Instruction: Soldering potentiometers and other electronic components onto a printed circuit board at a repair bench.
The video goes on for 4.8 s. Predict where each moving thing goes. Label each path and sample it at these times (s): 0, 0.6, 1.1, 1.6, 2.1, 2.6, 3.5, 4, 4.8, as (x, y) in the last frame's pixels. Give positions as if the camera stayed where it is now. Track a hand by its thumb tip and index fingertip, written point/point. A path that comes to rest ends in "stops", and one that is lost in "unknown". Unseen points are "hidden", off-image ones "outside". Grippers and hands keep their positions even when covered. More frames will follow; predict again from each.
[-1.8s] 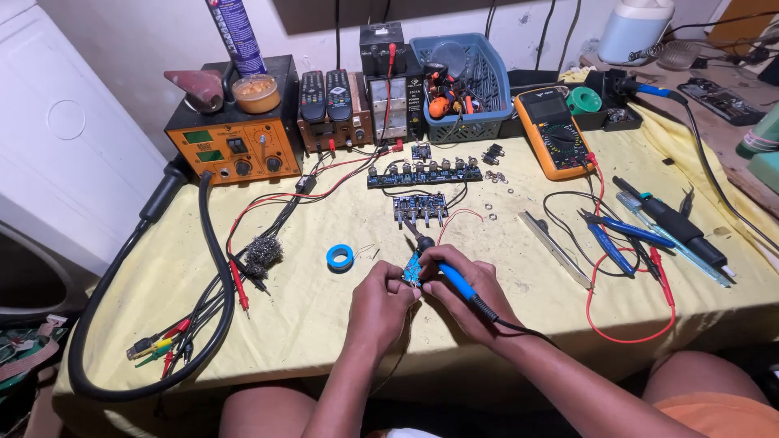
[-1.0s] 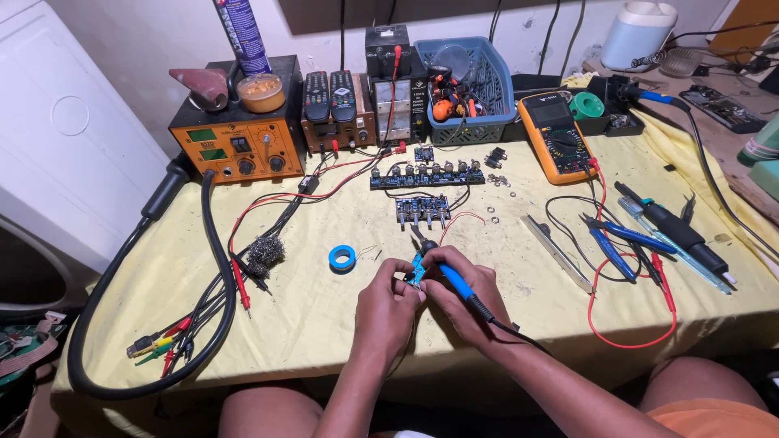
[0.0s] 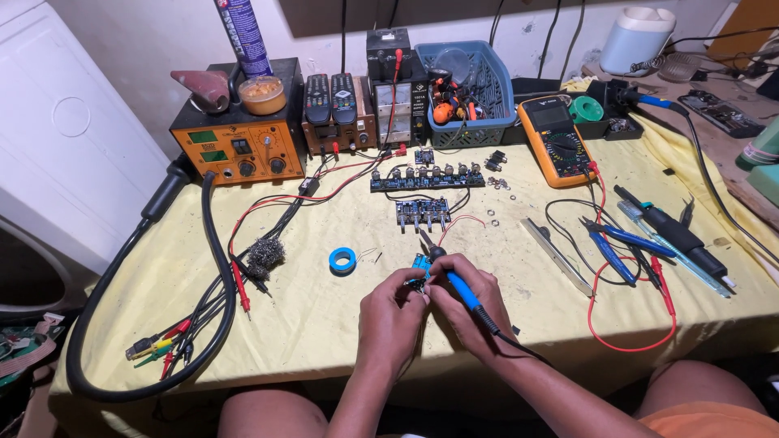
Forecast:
thin brownish wire: (422, 335) (422, 354) hidden hidden hidden hidden hidden hidden hidden
left hand: (418, 294)/(430, 277) (422, 293)/(421, 292) (414, 293)/(417, 299) (407, 293)/(411, 295) (407, 293)/(412, 294) (407, 291)/(407, 295) (414, 295)/(404, 285) (410, 291)/(405, 301) (413, 291)/(406, 298)

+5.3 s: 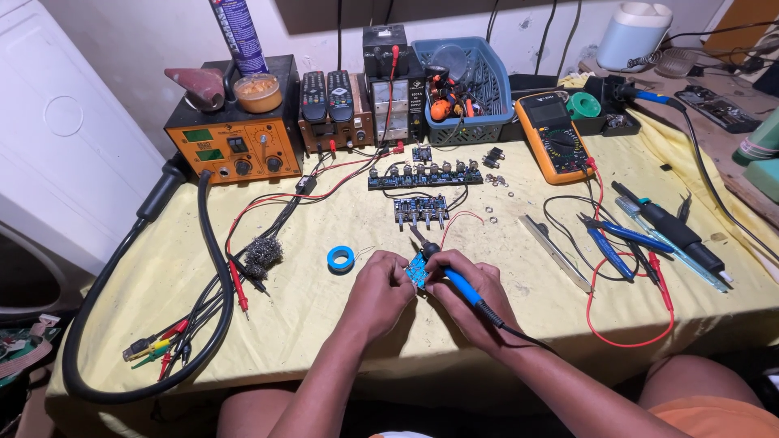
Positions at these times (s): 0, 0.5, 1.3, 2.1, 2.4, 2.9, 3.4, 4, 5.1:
blue-handled soldering iron: (458, 281) (462, 280) (463, 274) (468, 270) (470, 269) stops
left hand: (409, 287)/(407, 294) (412, 289)/(409, 296) (413, 288)/(410, 295) (419, 287)/(411, 294) (421, 286)/(413, 292) stops
right hand: (429, 284)/(426, 272) (439, 284)/(426, 267) (440, 278)/(428, 263) (443, 270)/(433, 254) (446, 268)/(436, 250) stops

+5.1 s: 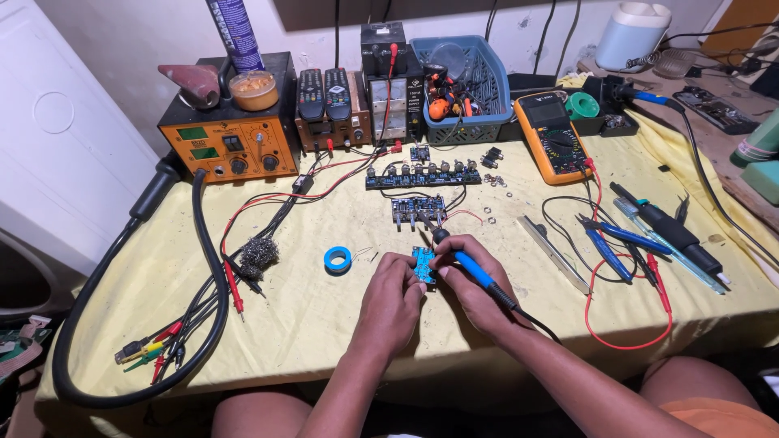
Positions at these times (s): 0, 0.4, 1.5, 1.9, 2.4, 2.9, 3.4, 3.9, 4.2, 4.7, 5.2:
blue-handled soldering iron: (469, 266) (469, 267) (470, 266) (470, 266) (474, 264) (475, 264) (480, 265) (515, 261) (539, 259) (533, 271) (530, 271)
right hand: (444, 267)/(435, 249) (442, 268)/(434, 250) (442, 270)/(435, 250) (442, 268)/(436, 249) (447, 266)/(440, 249) (447, 264)/(440, 246) (452, 264)/(445, 247) (488, 249)/(472, 233) (521, 250)/(498, 240) (518, 264)/(493, 256) (516, 265)/(492, 258)

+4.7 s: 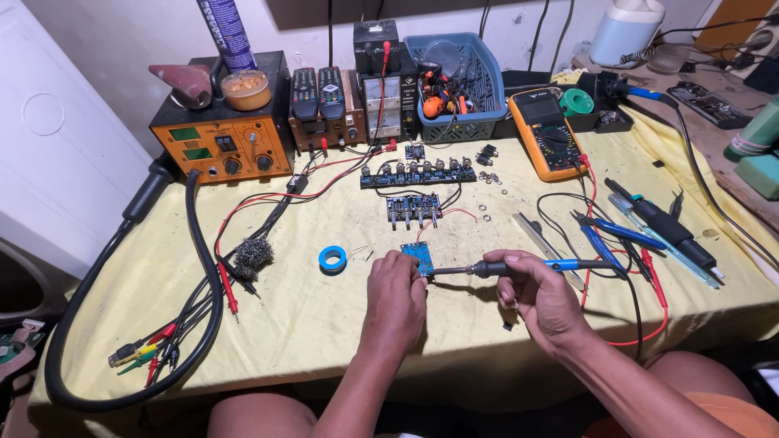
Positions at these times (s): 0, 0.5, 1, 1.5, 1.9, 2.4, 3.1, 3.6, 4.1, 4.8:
thin brownish wire: hidden hidden hidden hidden hidden hidden hidden hidden (421, 281) (399, 343)

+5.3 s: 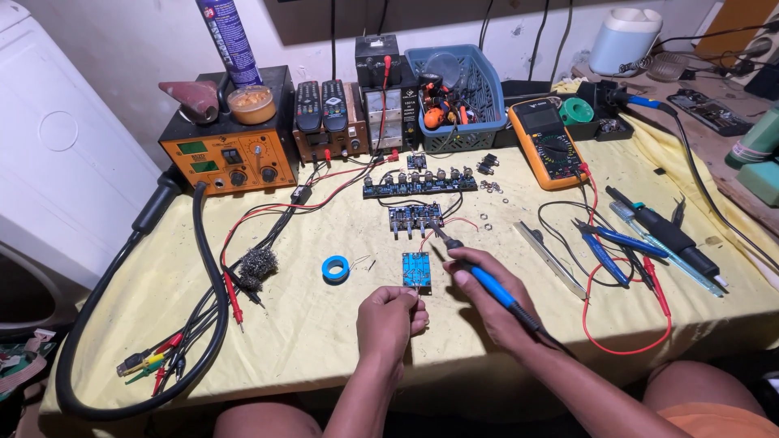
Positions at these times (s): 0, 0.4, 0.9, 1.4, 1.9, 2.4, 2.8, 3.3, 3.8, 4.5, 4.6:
blue-handled soldering iron: (487, 281) (447, 284) (449, 286) (449, 285) (448, 284) (448, 284) (448, 283) (450, 283) (451, 282) (454, 278) (455, 277)
thin brownish wire: (410, 341) (406, 354) hidden hidden hidden hidden hidden hidden hidden (389, 398) (389, 397)
left hand: (411, 295)/(417, 297) (407, 293)/(415, 294) (407, 297)/(415, 304) (410, 292)/(416, 290) (402, 283)/(408, 287) (398, 280)/(404, 289) (403, 292)/(405, 293) stops
right hand: (455, 275)/(446, 254) (427, 289)/(412, 263) (428, 290)/(414, 262) (428, 289)/(411, 264) (426, 287)/(411, 262) (428, 285)/(411, 261) (425, 284)/(411, 261) (429, 285)/(414, 262) (428, 284)/(410, 260) (431, 279)/(412, 258) (432, 277)/(414, 256)

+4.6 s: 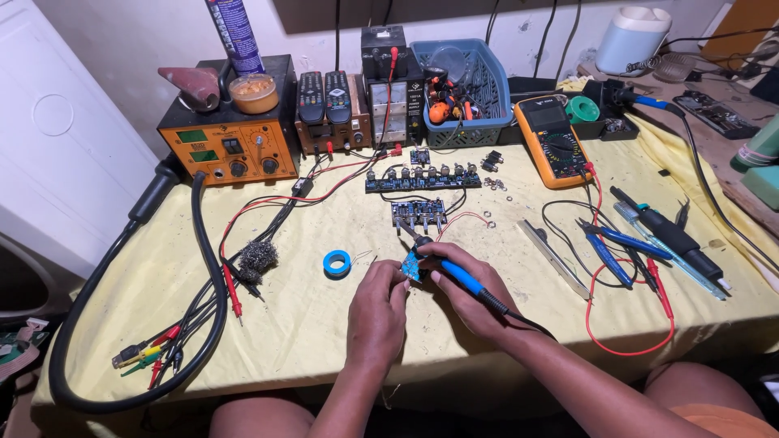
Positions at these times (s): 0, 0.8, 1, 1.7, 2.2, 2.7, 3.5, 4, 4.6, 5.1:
blue-handled soldering iron: (458, 274) (508, 274) (512, 278) (510, 284) (509, 284) (513, 273) (490, 282) (493, 282) (491, 287) (481, 293)
small blue circuit board: (411, 268) (418, 261) (419, 259) (418, 259) (417, 260) (418, 262) (416, 261) (419, 262) (435, 268) (447, 278)
thin brownish wire: (388, 393) (388, 394) (389, 395) (388, 397) (388, 396) (389, 396) hidden hidden (402, 349) (393, 369)
left hand: (403, 282)/(404, 286) (406, 283)/(407, 286) (405, 284)/(407, 288) (406, 284)/(407, 286) (405, 284)/(407, 289) (405, 284)/(407, 289) (404, 290)/(402, 284) (404, 269)/(406, 276) (412, 275)/(411, 277) (425, 282)/(422, 288)
right hand: (434, 274)/(416, 252) (480, 265)/(454, 267) (485, 268)/(460, 275) (485, 274)/(458, 281) (485, 274)/(459, 280) (495, 262)/(468, 266) (467, 277)/(469, 242) (469, 277)/(470, 242) (472, 275)/(462, 259) (449, 299)/(456, 276)

